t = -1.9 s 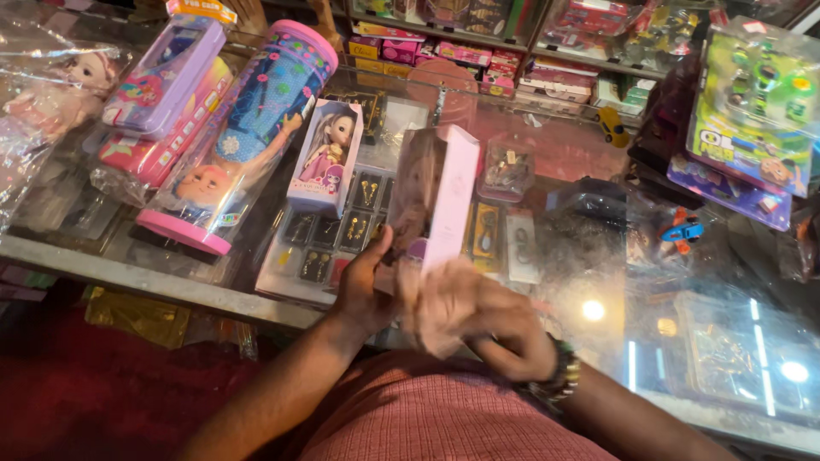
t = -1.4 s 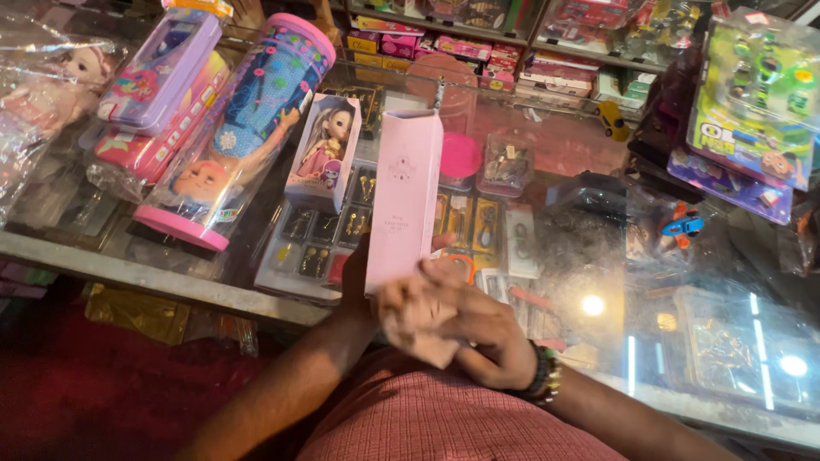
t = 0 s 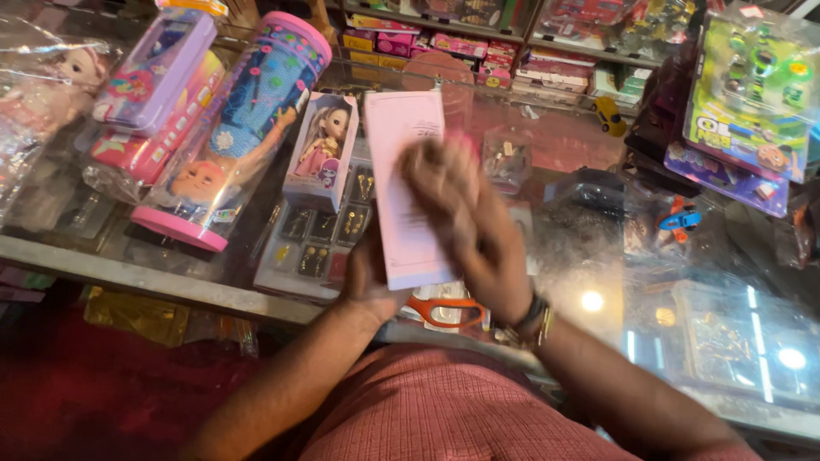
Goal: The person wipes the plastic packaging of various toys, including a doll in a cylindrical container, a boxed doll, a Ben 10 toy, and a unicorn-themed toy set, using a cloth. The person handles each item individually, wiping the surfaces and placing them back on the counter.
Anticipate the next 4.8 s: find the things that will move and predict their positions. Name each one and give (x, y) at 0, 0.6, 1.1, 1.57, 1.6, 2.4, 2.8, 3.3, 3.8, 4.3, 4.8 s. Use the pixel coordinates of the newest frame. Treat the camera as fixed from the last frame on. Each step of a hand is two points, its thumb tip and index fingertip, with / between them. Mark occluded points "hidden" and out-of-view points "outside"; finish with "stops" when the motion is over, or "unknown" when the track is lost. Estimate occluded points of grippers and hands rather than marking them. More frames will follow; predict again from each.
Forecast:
beige wiping cloth: (433, 186) (445, 206) (452, 268) (458, 151) (446, 157) (381, 165) (368, 176) (572, 233) outside outside outside
pink box with brown-haired doll: (410, 190) (397, 194) (405, 179) (437, 216) (438, 219) (342, 127) (336, 126) (318, 121) stops
left hand: (379, 215)/(416, 200) (377, 188)/(414, 181) (367, 173)/(405, 169) (411, 224)/(433, 211) (412, 228)/(437, 220) (327, 144)/(325, 129) (319, 142)/(303, 118) (622, 213)/(634, 151) outside outside outside
right hand: (451, 227)/(445, 177) (456, 255)/(452, 218) (451, 311)/(458, 311) (471, 216)/(472, 157) (469, 213)/(468, 155) (356, 148)/(355, 141) (351, 143)/(347, 142) (580, 217)/(586, 184) outside outside outside

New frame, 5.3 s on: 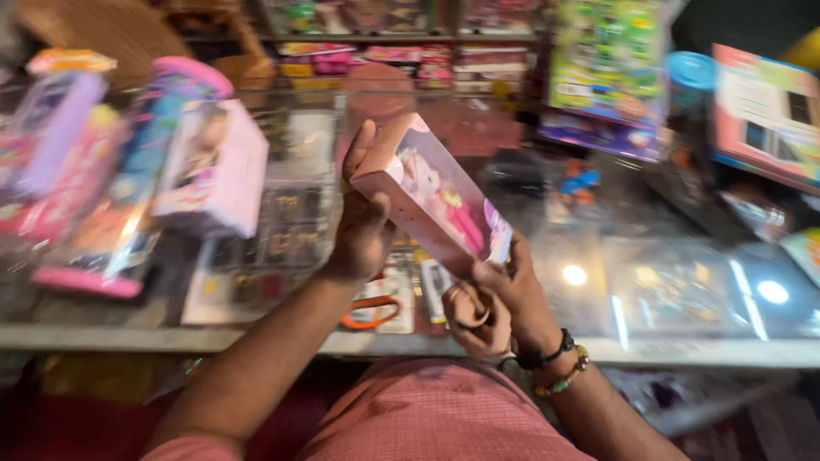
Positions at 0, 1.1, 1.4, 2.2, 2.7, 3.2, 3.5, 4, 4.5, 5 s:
beige wiping cloth: (477, 318) (346, 121) (261, 198) (309, 200) (346, 267) (341, 297) (303, 192) (348, 209) (342, 183) (312, 228)
pink box with blonde doll in pink dress: (433, 195) (313, 203) (273, 212) (313, 222) (286, 232) (253, 230) (264, 218) (297, 179) (283, 173) (256, 179)
left hand: (380, 201)/(369, 127) (278, 250)/(245, 151) (184, 167)/(224, 128) (232, 166)/(268, 139) (188, 172)/(246, 130) (184, 167)/(221, 131) (181, 163)/(245, 130) (257, 203)/(260, 168) (242, 205)/(282, 220) (244, 200)/(279, 186)
right hand: (476, 271)/(491, 226) (346, 91)/(341, 81) (298, 240)/(259, 209) (341, 226)/(324, 193) (338, 288)/(307, 270) (352, 289)/(326, 278) (299, 225)/(307, 183) (325, 238)/(351, 178) (333, 230)/(326, 189) (317, 246)/(329, 221)

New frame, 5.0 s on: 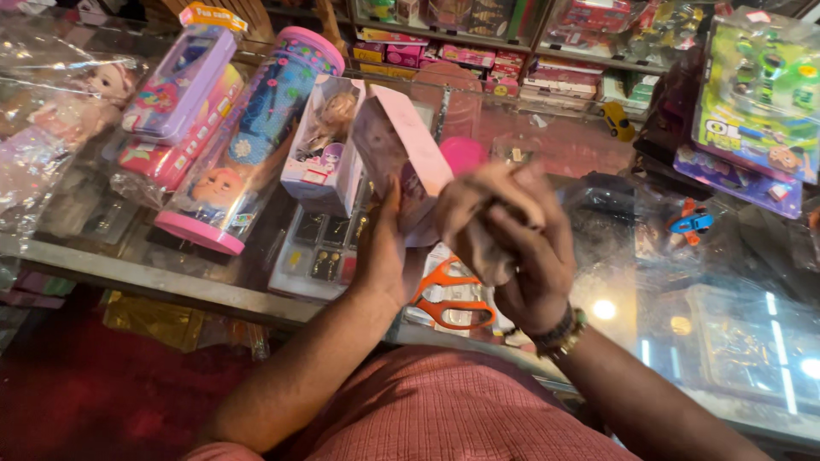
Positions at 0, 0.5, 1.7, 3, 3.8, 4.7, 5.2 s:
beige wiping cloth: (480, 220) (531, 226) (457, 220) (327, 210) (490, 214) (692, 269) (532, 270)
pink box with blonde doll in pink dress: (404, 160) (392, 129) (444, 165) (318, 99) (323, 114) stops
green Ben 10 toy pack: (758, 96) (758, 96) (758, 96) (758, 96) (758, 96) (680, 173) (507, 149)
left hand: (390, 179)/(418, 169) (414, 189)/(387, 154) (445, 249)/(403, 165) (299, 130)/(316, 117) (499, 161)/(486, 94) (557, 121)/(562, 124) (468, 196)/(466, 207)
right hand: (482, 239)/(502, 215) (568, 214)/(548, 183) (468, 254)/(445, 233) (334, 165)/(327, 149) (511, 188)/(518, 149) (787, 212)/(698, 208) (561, 234)/(521, 235)

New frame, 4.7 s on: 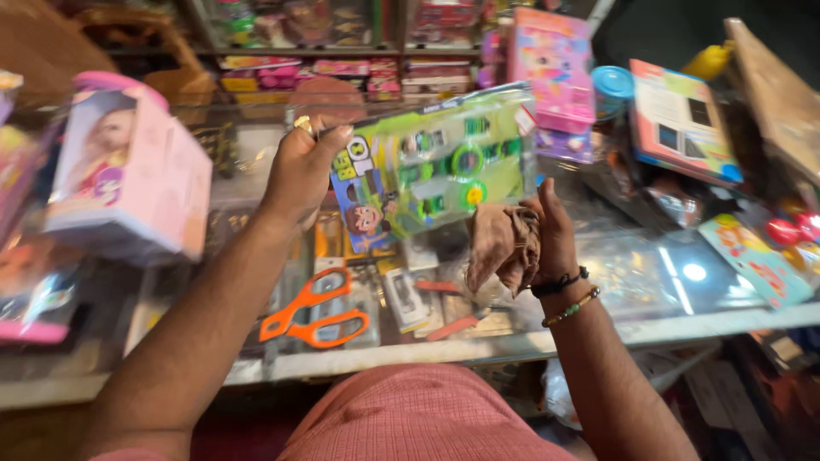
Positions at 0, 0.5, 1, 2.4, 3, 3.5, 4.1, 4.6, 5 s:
beige wiping cloth: (500, 246) (370, 277) (274, 158) (324, 177) (301, 189) (271, 143) (300, 100) (394, 181) (307, 289)
green Ben 10 toy pack: (436, 166) (279, 171) (222, 211) (186, 134) (200, 149) (226, 132) (191, 135) (235, 129) (231, 119)
left hand: (344, 133)/(352, 134) (270, 222)/(280, 231) (224, 215)/(260, 231) (171, 172)/(212, 137) (169, 167)/(216, 138) (214, 157)/(251, 136) (154, 136)/(187, 114) (181, 136)/(209, 112) (171, 129)/(204, 108)
right hand: (552, 181)/(494, 189) (387, 237)/(355, 245) (273, 178)/(267, 155) (308, 222)/(297, 187) (309, 236)/(290, 202) (268, 221)/(247, 188) (320, 146)/(297, 88) (383, 208)/(403, 159) (332, 279)/(321, 246)

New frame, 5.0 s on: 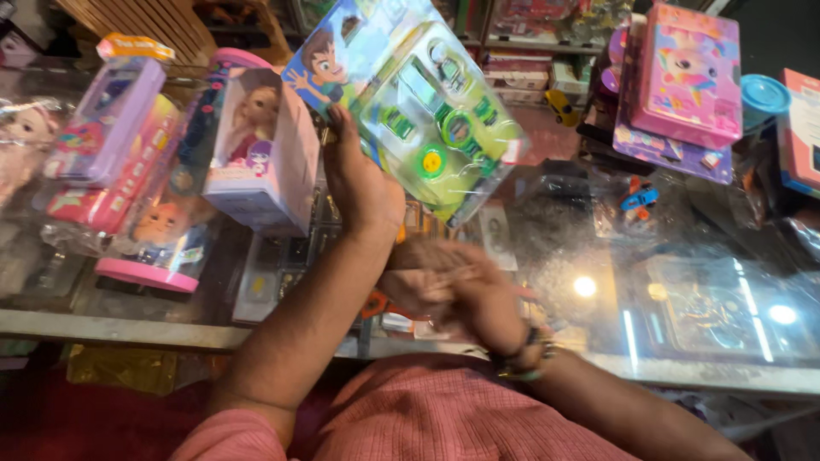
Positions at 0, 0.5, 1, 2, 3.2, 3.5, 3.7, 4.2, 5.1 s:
beige wiping cloth: (423, 282) (463, 125) (434, 140) (566, 161) (389, 164) (400, 218) (395, 125) (445, 293) (463, 157)
green Ben 10 toy pack: (410, 109) (454, 73) (426, 100) (477, 160) (410, 182) (366, 159) (411, 193) (390, 183) (413, 201)
left hand: (330, 113)/(352, 93) (398, 166)/(427, 162) (388, 175)/(420, 186) (374, 136)/(392, 159) (352, 196)/(409, 185) (342, 192)/(394, 179) (352, 194)/(400, 181) (371, 196)/(419, 193) (380, 194)/(408, 193)
right hand: (450, 275)/(438, 240) (435, 173)/(429, 132) (420, 191)/(420, 170) (540, 169)/(549, 97) (388, 207)/(360, 152) (386, 208)/(373, 150) (377, 153)/(350, 99) (450, 321)/(435, 321) (392, 102)/(402, 79)

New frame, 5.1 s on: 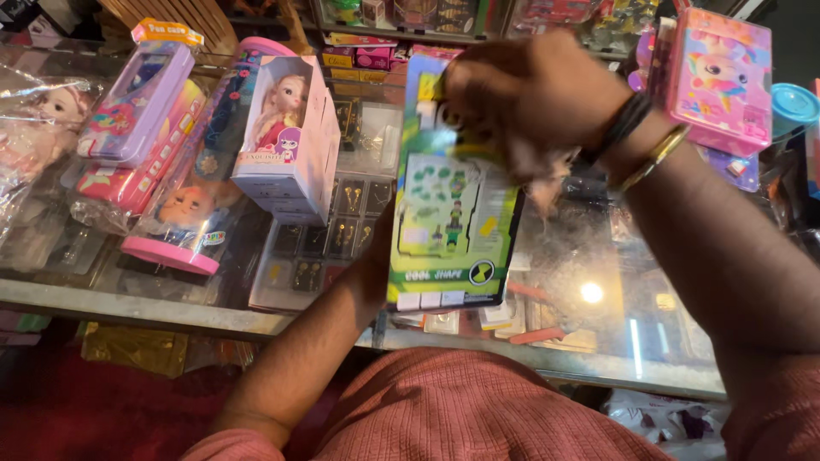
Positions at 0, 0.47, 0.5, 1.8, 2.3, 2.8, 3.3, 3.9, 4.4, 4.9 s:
beige wiping cloth: (519, 147) (519, 143) (520, 146) (490, 122) (507, 55) (482, 68) (537, 236) (516, 224) (504, 231) (601, 222)
green Ben 10 toy pack: (456, 190) (472, 181) (470, 185) (475, 182) (470, 189) (451, 177) (416, 133) (458, 118) (382, 154) (406, 156)
left hand: (419, 181)/(447, 183) (415, 169)/(447, 146) (416, 169)/(440, 138) (417, 135)/(435, 149) (410, 127)/(436, 141) (388, 117)/(415, 112) (327, 101)/(362, 90) (411, 159)/(390, 144) (392, 217)/(395, 182) (579, 200)/(585, 151)
right hand: (454, 84)/(463, 62) (472, 108)/(485, 72) (472, 111)/(484, 76) (453, 186)/(467, 126) (470, 125)/(486, 65) (443, 111)/(443, 82) (565, 215)/(544, 210) (494, 177)/(514, 156) (406, 225)/(407, 198) (667, 159)/(699, 130)

